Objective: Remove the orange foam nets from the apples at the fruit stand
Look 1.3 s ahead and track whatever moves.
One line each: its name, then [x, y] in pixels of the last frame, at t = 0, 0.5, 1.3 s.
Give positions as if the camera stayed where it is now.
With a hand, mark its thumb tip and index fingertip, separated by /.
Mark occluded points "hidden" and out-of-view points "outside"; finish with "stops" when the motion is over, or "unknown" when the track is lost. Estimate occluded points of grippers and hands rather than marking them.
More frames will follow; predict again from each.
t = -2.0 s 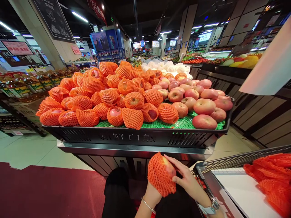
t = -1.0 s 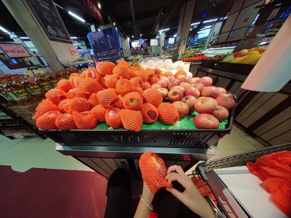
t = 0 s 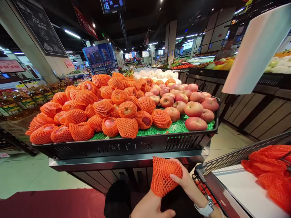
red apple: [169, 174] [168, 178] [173, 180]
orange foam net: [165, 176] [168, 178] [173, 180]
left hand: [174, 217]/[175, 183] [146, 172]/[155, 162] [166, 184]/[158, 166]
right hand: [169, 173]/[169, 162] [174, 190]/[175, 160] [183, 173]/[176, 173]

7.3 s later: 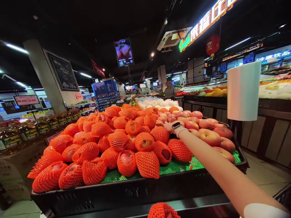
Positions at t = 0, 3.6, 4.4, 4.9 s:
orange foam net: hidden [240, 216] outside [191, 139]

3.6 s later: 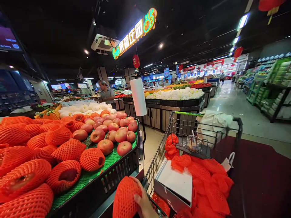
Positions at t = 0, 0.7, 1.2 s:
orange foam net: [127, 197] outside [82, 154]
right hand: [135, 198]/[129, 179] outside/[123, 215] [132, 206]/[124, 198]

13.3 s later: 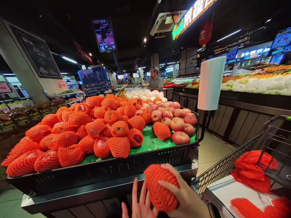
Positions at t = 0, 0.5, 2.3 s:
orange foam net: [161, 187] [149, 138] [152, 139]
red apple: [161, 187] [149, 138] [152, 139]
left hand: [122, 195]/[133, 178] [124, 195]/[127, 184] [177, 217]/[165, 200]
right hand: [165, 197]/[158, 181] [147, 145]/[147, 130] [173, 211]/[168, 206]

